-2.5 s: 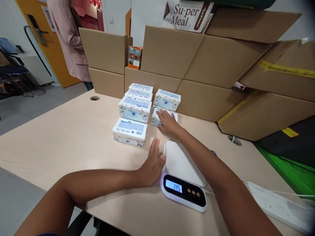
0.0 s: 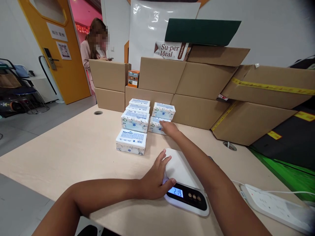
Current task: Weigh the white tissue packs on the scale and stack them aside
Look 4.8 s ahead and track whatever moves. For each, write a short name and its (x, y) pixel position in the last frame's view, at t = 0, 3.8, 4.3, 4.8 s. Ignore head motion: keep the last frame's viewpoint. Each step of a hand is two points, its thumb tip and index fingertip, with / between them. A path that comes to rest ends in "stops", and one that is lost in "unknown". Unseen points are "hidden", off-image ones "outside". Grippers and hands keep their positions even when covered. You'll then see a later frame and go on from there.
white Manhua tissue pack: (158, 126) (167, 127) stops
white Manhua tissue pack: (131, 142) hidden hidden (192, 163)

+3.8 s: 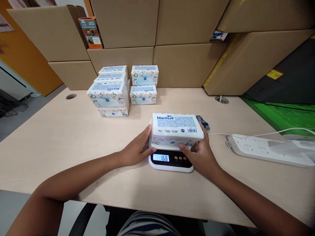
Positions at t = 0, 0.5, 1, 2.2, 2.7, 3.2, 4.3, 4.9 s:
white Manhua tissue pack: hidden hidden (177, 129) (177, 129) (174, 127) (143, 89) (138, 88) (138, 87)

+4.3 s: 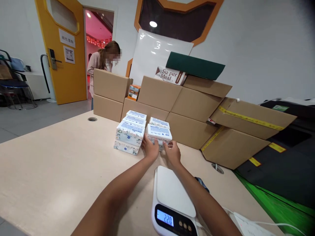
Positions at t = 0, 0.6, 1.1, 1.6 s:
left hand: (155, 140)/(145, 133) (155, 140)/(147, 132) (156, 140)/(145, 131) (176, 158)/(158, 131)
right hand: (164, 142)/(168, 144) (166, 141)/(171, 145) (166, 140)/(169, 144) (167, 150)/(168, 146)

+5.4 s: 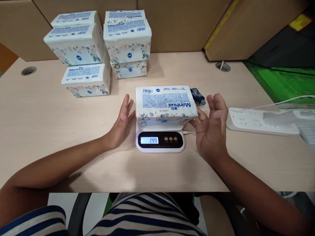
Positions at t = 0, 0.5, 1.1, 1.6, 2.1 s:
left hand: (118, 114)/(129, 92) (117, 109)/(129, 90) (123, 113)/(135, 93) (125, 113)/(136, 94) (129, 114)/(141, 98)
right hand: (216, 112)/(215, 91) (219, 105)/(199, 97) (224, 102)/(198, 96) (224, 104)/(200, 95) (228, 105)/(203, 93)

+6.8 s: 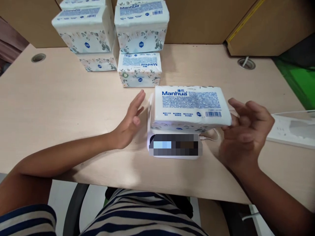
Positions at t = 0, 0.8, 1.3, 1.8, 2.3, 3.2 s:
white Manhua tissue pack: (190, 108) (190, 108) (190, 108) (145, 64) (130, 55) (129, 52)
white Manhua tissue pack: (84, 29) (84, 29) (84, 29) (84, 29) (84, 29) (79, 41)
right hand: (236, 138)/(241, 105) (314, 113)/(253, 101) (309, 119)/(256, 99) (157, 89)/(190, 35) (137, 71)/(135, 64) (61, 9)/(94, 19)

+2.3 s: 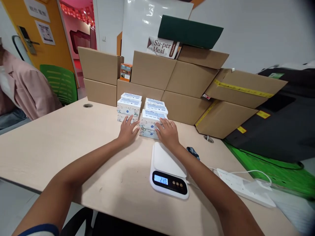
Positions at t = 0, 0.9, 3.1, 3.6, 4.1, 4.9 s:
white Manhua tissue pack: (129, 107) (127, 107) (179, 153) (177, 153) (176, 155) (143, 130)
left hand: (138, 128)/(139, 123) (125, 103)/(121, 102) (156, 154)/(160, 141) (152, 152)/(156, 141) unknown
right hand: (156, 128)/(155, 125) (129, 98)/(138, 102) (202, 170)/(194, 162) (202, 166)/(191, 171) (197, 169)/(190, 167) (154, 140)/(157, 140)

